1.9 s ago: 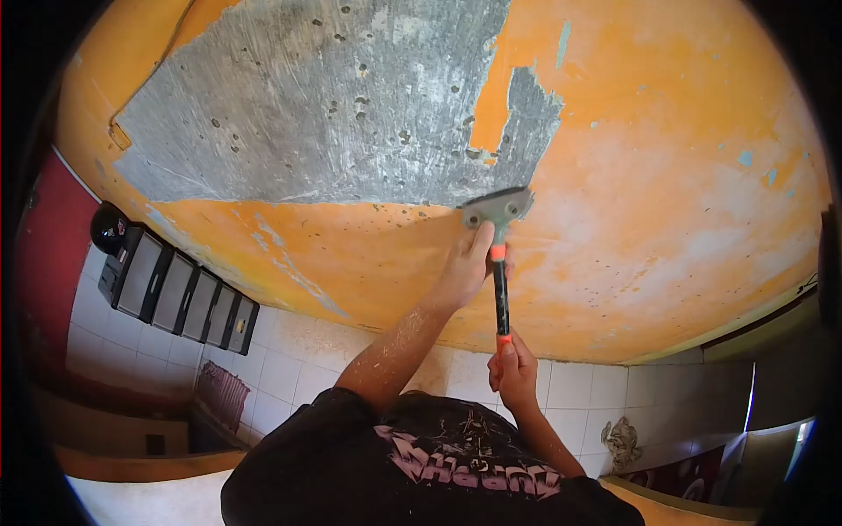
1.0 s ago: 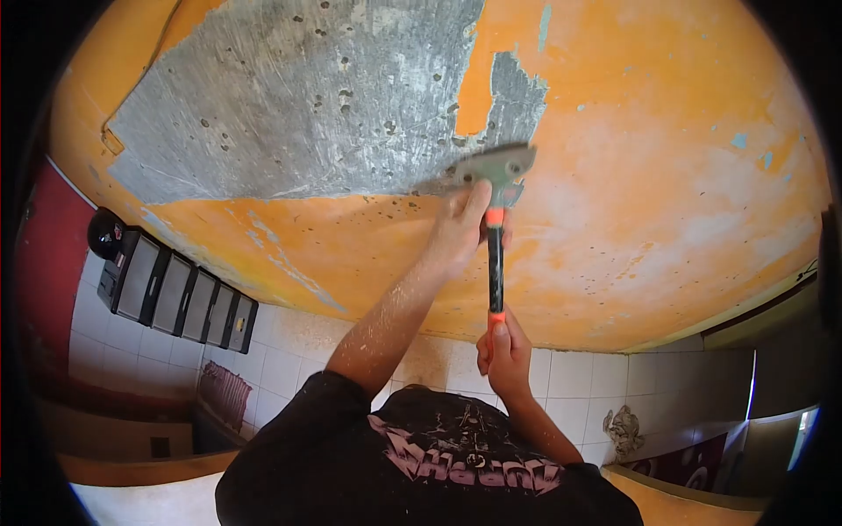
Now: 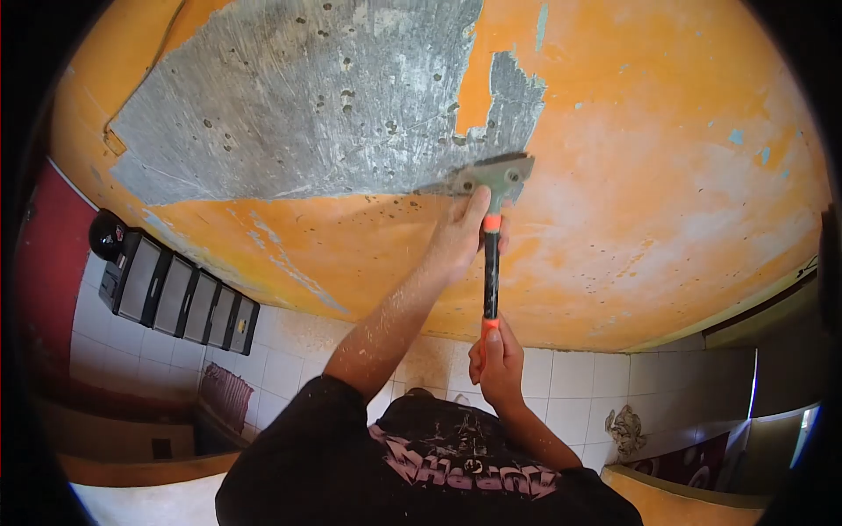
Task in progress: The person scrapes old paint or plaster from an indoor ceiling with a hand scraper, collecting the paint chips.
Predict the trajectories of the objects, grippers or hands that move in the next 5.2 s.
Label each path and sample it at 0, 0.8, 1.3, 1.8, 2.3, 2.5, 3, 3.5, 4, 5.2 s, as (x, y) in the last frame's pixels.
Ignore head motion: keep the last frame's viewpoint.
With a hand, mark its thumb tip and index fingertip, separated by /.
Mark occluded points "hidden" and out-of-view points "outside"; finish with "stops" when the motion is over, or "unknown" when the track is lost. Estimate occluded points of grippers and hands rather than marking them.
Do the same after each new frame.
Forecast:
hand scraper with black and orange handle: (492, 245) (502, 203) (487, 236) (506, 205) (501, 223) (517, 206) (514, 198) (514, 208) (526, 166) (517, 177)
left hand: (484, 178)/(510, 201) (495, 128)/(525, 162) (489, 166)/(513, 201) (502, 138)/(528, 173) (500, 152)/(524, 188) (510, 137)/(528, 182) (505, 120)/(537, 152) (503, 131)/(535, 158) (516, 83)/(549, 119) (517, 86)/(542, 126)

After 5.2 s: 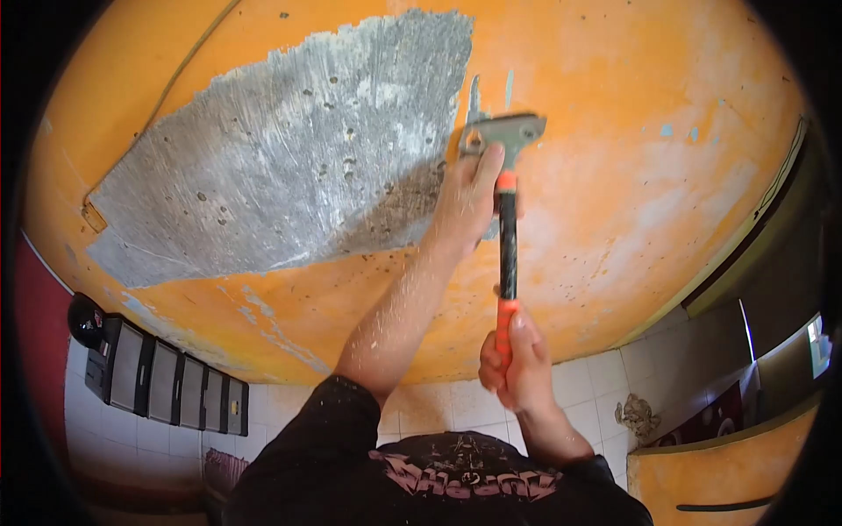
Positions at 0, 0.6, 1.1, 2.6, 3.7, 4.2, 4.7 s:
hand scraper with black and orange handle: (508, 213) (525, 163) (533, 151) (534, 190) (496, 234) (497, 242) (502, 223)
left hand: (498, 142)/(517, 169) (513, 90)/(530, 116) (518, 69)/(535, 100) (517, 119)/(536, 159) (470, 178)/(508, 181) (475, 190)/(508, 193) (477, 167)/(512, 171)
right hand: (521, 313)/(494, 297) (538, 274)/(507, 257) (545, 263)/(514, 249) (540, 286)/(519, 267) (518, 326)/(526, 295) (518, 330)/(524, 303) (523, 313)/(531, 283)

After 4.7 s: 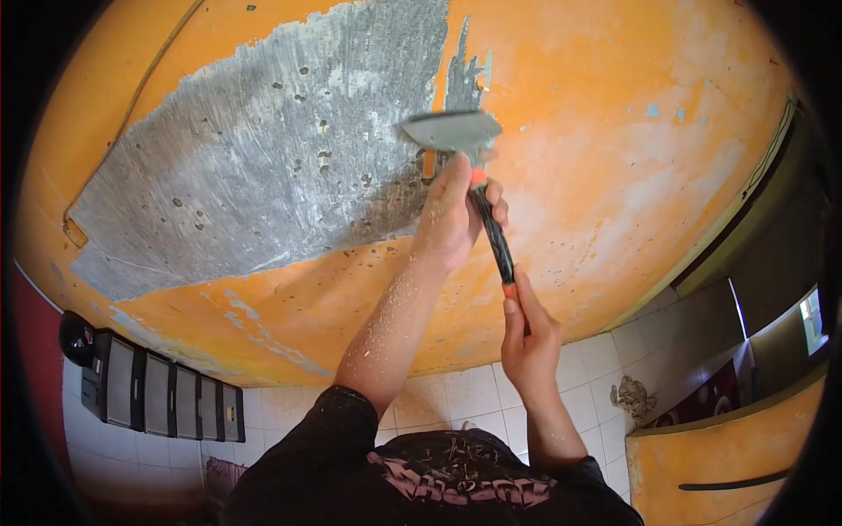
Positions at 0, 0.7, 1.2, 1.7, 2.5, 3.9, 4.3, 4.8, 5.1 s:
hand scraper with black and orange handle: (485, 210) (490, 227) (493, 208) (496, 173) (491, 213) (502, 153) (497, 160) (494, 153) (491, 163)
left hand: (457, 153)/(494, 156) (465, 172)/(500, 178) (465, 148)/(502, 155) (460, 111)/(497, 131) (464, 143)/(500, 152) (468, 82)/(505, 97) (464, 93)/(501, 108) (457, 82)/(497, 99) (455, 93)/(495, 99)
right hand: (512, 303)/(519, 272) (519, 316)/(524, 287) (517, 302)/(526, 269) (526, 282)/(534, 245) (523, 306)/(531, 271) (539, 265)/(547, 226) (535, 273)/(543, 236) (532, 261)/(540, 222) (531, 273)/(536, 236)

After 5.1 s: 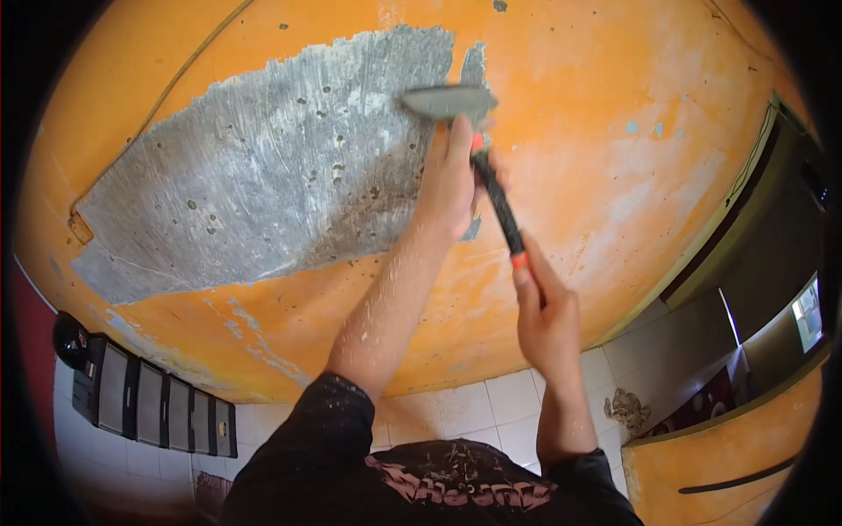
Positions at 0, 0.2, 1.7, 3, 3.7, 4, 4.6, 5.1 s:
hand scraper with black and orange handle: (488, 176) (497, 123) (497, 195) (510, 136) (478, 203) (491, 168) (467, 277) (475, 253)
left hand: (458, 116)/(491, 122) (461, 62)/(500, 73) (474, 131)/(501, 141) (475, 73)/(505, 84) (452, 153)/(476, 157) (460, 112)/(486, 121) (454, 243)/(468, 248) (461, 221)/(475, 228)
right hand: (524, 270)/(528, 240) (536, 230)/(539, 199) (528, 279)/(531, 255) (547, 231)/(548, 204) (516, 284)/(516, 255) (528, 254)/(527, 226) (490, 342)/(473, 329) (508, 319)/(485, 319)

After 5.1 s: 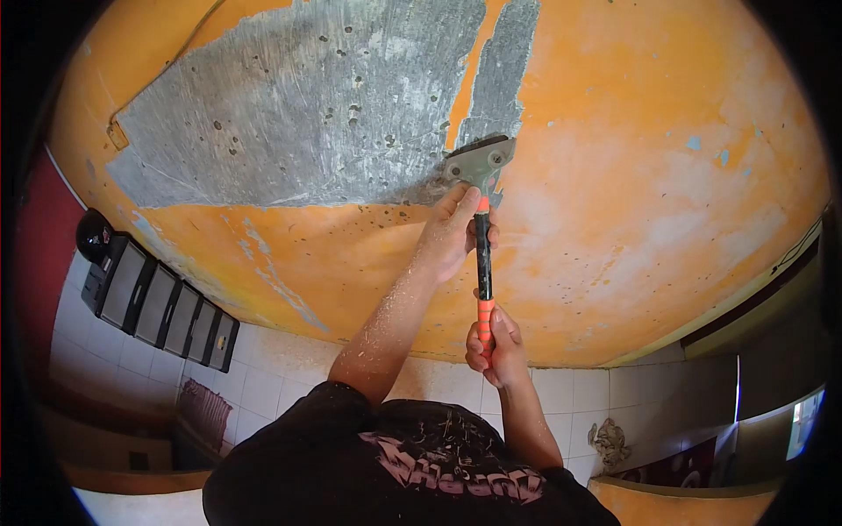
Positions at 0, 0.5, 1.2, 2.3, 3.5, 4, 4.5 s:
hand scraper with black and orange handle: (482, 227) (487, 230) (481, 222) (465, 225) (458, 229) (460, 219) (457, 228)
left hand: (473, 189)/(488, 201) (476, 188)/(493, 191) (467, 184)/(484, 187) (460, 178)/(489, 193) (458, 179)/(486, 195) (459, 168)/(490, 183) (461, 178)/(488, 194)
right hand: (500, 310)/(476, 301) (503, 308)/(478, 300) (503, 304)/(480, 296) (461, 305)/(442, 289) (454, 312)/(431, 297) (450, 306)/(430, 292) (449, 309)/(424, 294)

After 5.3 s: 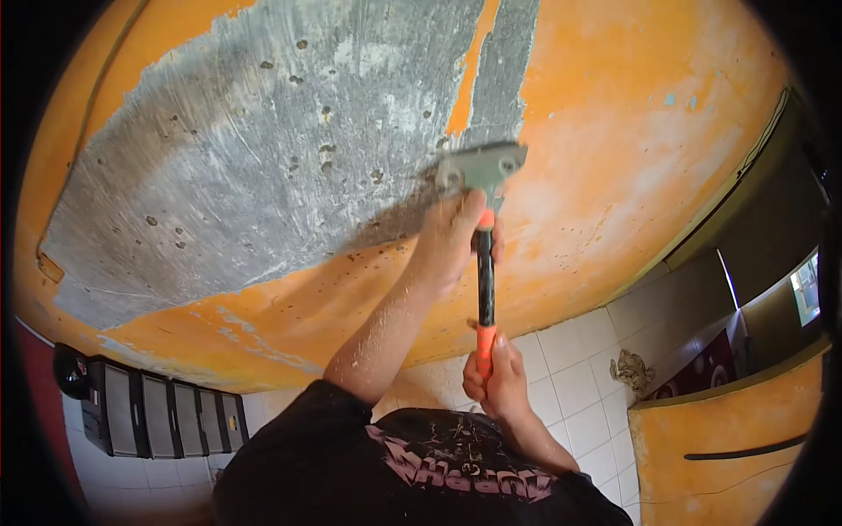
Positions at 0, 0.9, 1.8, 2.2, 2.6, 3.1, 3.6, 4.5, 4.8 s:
hand scraper with black and orange handle: (484, 245) (493, 230) (502, 223) (510, 215) (504, 219) (497, 229) stops
left hand: (479, 191)/(503, 198) (488, 167)/(514, 186) (497, 161)/(523, 170) (502, 151)/(520, 179) (495, 149)/(522, 165) (487, 168)/(514, 177) (487, 162)/(515, 170) stops
right hand: (502, 333)/(468, 324) (510, 326)/(475, 316) (519, 314)/(484, 304) (526, 312)/(490, 302) (525, 317)/(486, 306) (518, 328)/(480, 318) (517, 323)/(481, 313) (522, 316)/(486, 306) (519, 325)/(490, 306)

